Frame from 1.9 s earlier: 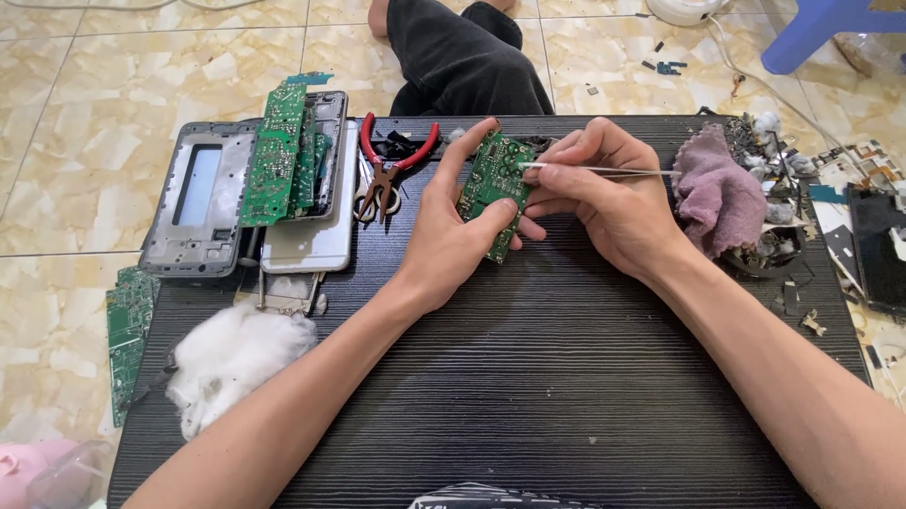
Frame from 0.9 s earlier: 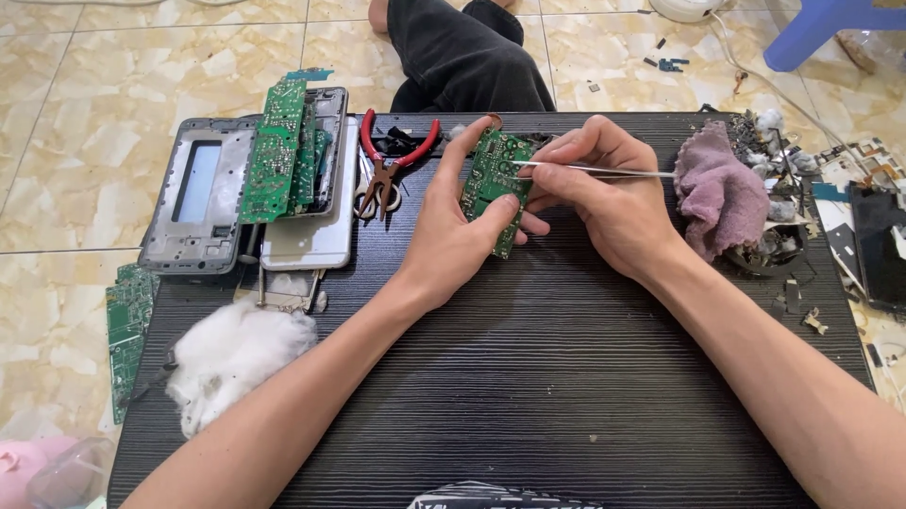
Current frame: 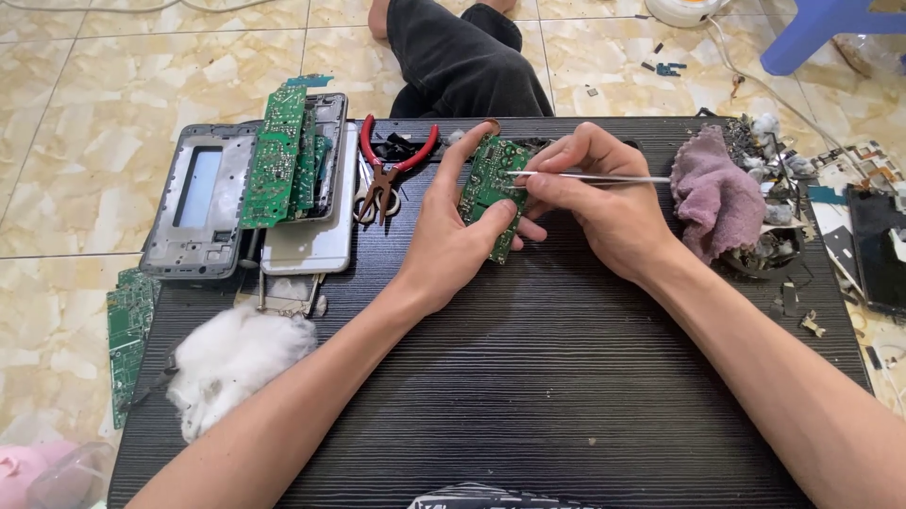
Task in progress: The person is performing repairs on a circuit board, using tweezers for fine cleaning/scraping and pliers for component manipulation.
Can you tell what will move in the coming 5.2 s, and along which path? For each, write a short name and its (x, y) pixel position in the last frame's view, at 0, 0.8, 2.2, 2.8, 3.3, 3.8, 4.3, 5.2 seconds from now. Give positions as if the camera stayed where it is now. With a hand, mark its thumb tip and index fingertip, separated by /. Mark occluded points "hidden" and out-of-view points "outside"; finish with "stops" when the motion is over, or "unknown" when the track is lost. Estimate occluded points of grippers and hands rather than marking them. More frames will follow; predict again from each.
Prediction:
metal tweezers: (590, 177) (590, 178) (587, 181) (592, 175) (590, 182) (588, 180) (594, 176) (603, 163)
left hand: (506, 211)/(493, 122) (507, 211)/(494, 121) (504, 214)/(492, 120) (505, 213)/(491, 120) (503, 211)/(491, 120) (505, 213)/(490, 123) (499, 204)/(496, 130) (499, 195)/(459, 107)
right hand: (537, 184)/(560, 177) (538, 185)/(557, 178) (534, 192)/(554, 186) (541, 182)/(560, 177) (537, 191)/(556, 186) (536, 187)/(554, 183) (542, 181)/(559, 173) (568, 146)/(563, 149)

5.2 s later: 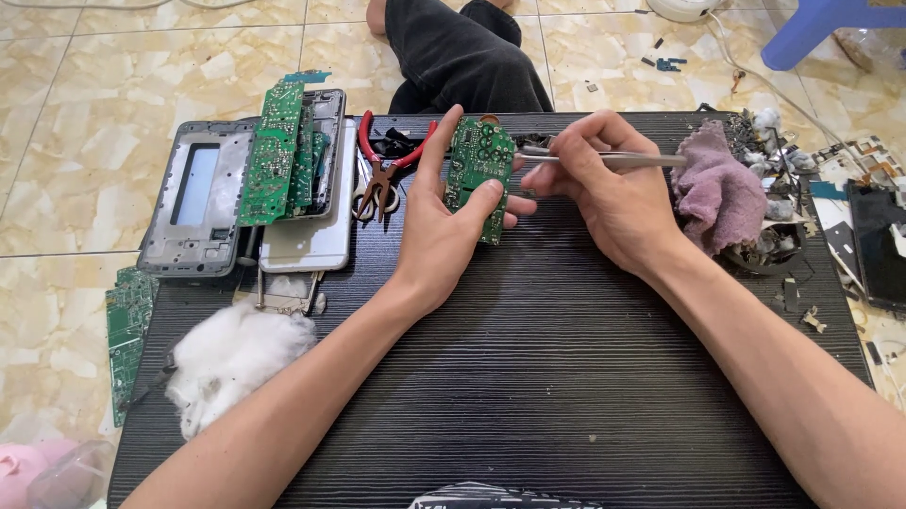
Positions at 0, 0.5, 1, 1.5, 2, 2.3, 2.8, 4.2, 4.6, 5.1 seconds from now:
small green circuit board: (478, 178) (479, 180) (480, 180) (481, 179) (485, 181) (489, 184) (491, 187) (484, 186) (443, 176) (396, 178)
metal tweezers: (600, 158) (602, 159) (597, 159) (592, 164) (589, 176) (595, 165) (596, 147) (597, 142) (560, 178) hidden
left hand: (496, 191)/(455, 103) (494, 182)/(477, 132) (496, 184)/(492, 146) (492, 176)/(496, 152) (497, 181)/(505, 159) (501, 184)/(512, 168) (504, 187)/(516, 174) (492, 185)/(501, 165) (449, 177)/(416, 138) (427, 188)/(340, 132)
right hand: (566, 142)/(561, 144) (579, 133)/(571, 145) (548, 178)/(556, 160) (530, 168)/(544, 164) (515, 182)/(530, 175) (527, 179)/(537, 175) (539, 164)/(547, 163) (561, 133)/(576, 141) (551, 178)/(593, 200) (427, 168)/(415, 144)

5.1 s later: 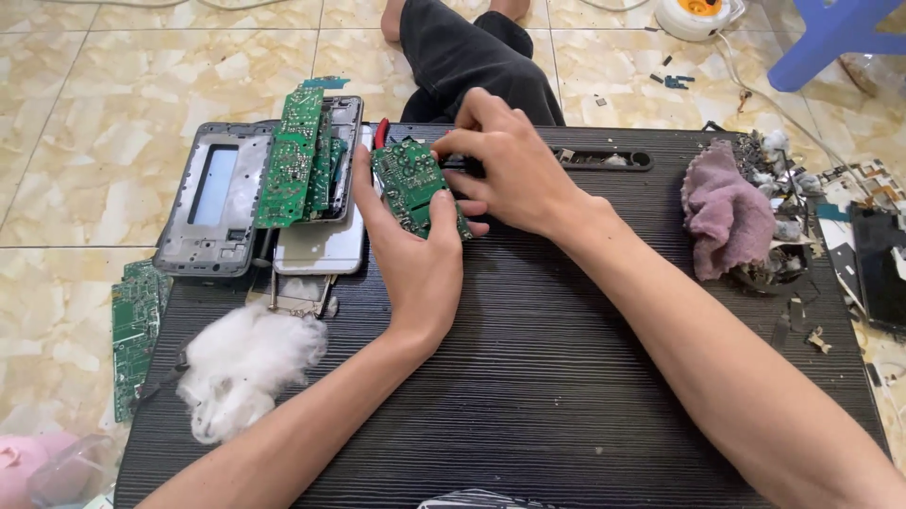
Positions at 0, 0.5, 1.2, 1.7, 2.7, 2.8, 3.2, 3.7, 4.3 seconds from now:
small green circuit board: (418, 188) (419, 187) (414, 168) (431, 157) (474, 184) (474, 183) (474, 189) (471, 187) (493, 193)
red-handled pliers: (382, 139) (392, 126) (465, 155) (471, 160) (510, 191) (510, 191) (510, 191) (547, 216) (580, 192)
left hand: (448, 199)/(364, 141) (451, 197)/(365, 135) (445, 183)/(358, 118) (451, 161)/(388, 98) (489, 197)/(443, 125) (490, 194)/(443, 123) (496, 198)/(455, 124) (482, 186)/(438, 122) (497, 191)/(465, 126)
right hand: (446, 178)/(435, 155) (436, 141)/(428, 133) (489, 158)/(493, 149) (493, 177)/(484, 124) (577, 170)/(578, 166) (594, 167)/(587, 165) (567, 185)/(557, 140) (563, 226)/(547, 153) (573, 201)/(586, 156)

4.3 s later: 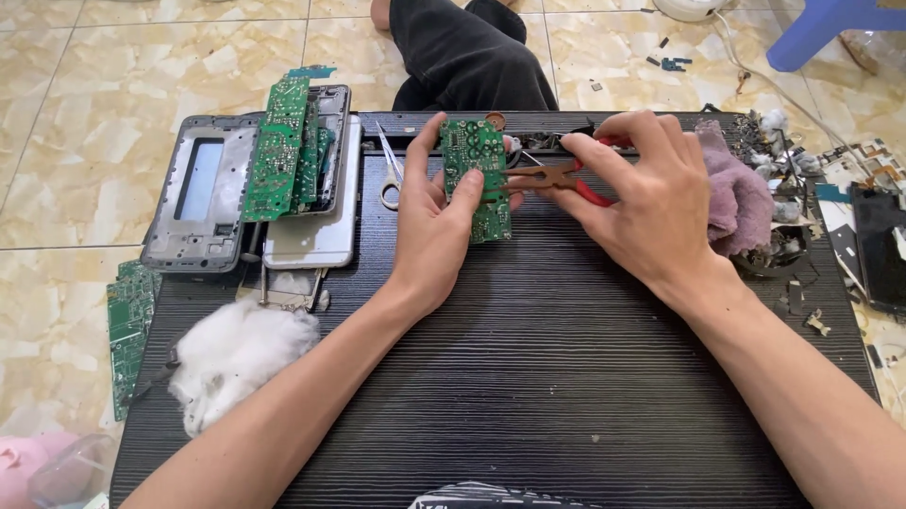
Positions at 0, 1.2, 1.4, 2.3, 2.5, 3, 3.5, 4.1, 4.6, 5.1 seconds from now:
small green circuit board: (476, 180) (479, 186) (482, 186) (476, 183) (476, 182) (474, 190) (479, 180) (481, 193) (484, 181) (483, 198)
red-handled pliers: (563, 175) (562, 182) (563, 188) (558, 181) (556, 179) (553, 189) (554, 184) (558, 193) (559, 185) (562, 195)
left hand: (479, 176)/(445, 112) (503, 192)/(504, 153) (499, 195)/(504, 150) (507, 190)/(496, 148) (505, 188)/(493, 149) (499, 192)/(498, 153) (501, 188)/(501, 142) (495, 187)/(507, 160) (502, 185)/(509, 139) (488, 190)/(504, 168)
right hand: (558, 185)/(568, 139) (557, 188)/(571, 163) (555, 190)/(575, 180) (544, 192)/(568, 167) (542, 189)/(560, 169) (542, 195)/(566, 180) (543, 198)/(555, 180) (549, 193)/(566, 178) stops

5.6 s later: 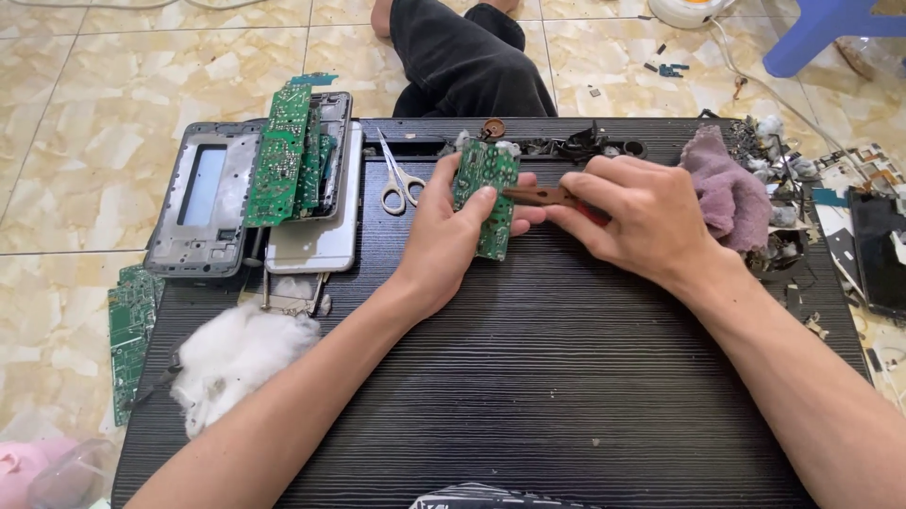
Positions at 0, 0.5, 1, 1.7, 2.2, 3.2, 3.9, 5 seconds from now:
small green circuit board: (484, 197) (490, 181) (482, 185) (477, 182) (477, 182) (475, 179) (480, 194) (477, 186)
left hand: (491, 189)/(494, 154) (504, 183)/(506, 139) (490, 182)/(494, 138) (485, 178)/(487, 136) (488, 178)/(490, 139) (485, 172)/(486, 141) (488, 184)/(500, 167) (485, 179)/(491, 146)
right hand: (553, 207)/(565, 185) (561, 199)/(558, 192) (549, 196)/(560, 175) (553, 195)/(591, 203) (553, 196)/(589, 204) (549, 201)/(564, 176) (556, 191)/(556, 179) (544, 201)/(551, 191)

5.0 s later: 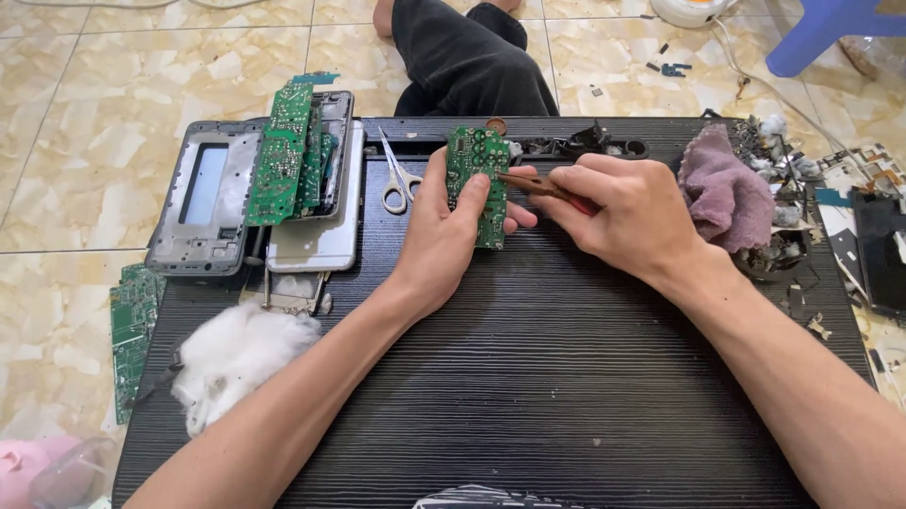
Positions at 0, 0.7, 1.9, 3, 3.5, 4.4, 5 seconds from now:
left hand: (485, 178)/(491, 145) (488, 174)/(493, 146) (481, 176)/(492, 144) (485, 167)/(493, 135) (483, 172)/(493, 144) (485, 180)/(499, 171) (491, 173)/(498, 143)
right hand: (544, 200)/(551, 190) (545, 188)/(551, 182) (542, 193)/(550, 187) (557, 185)/(592, 189) (553, 183)/(585, 188) (540, 195)/(584, 205) (542, 191)/(587, 204)

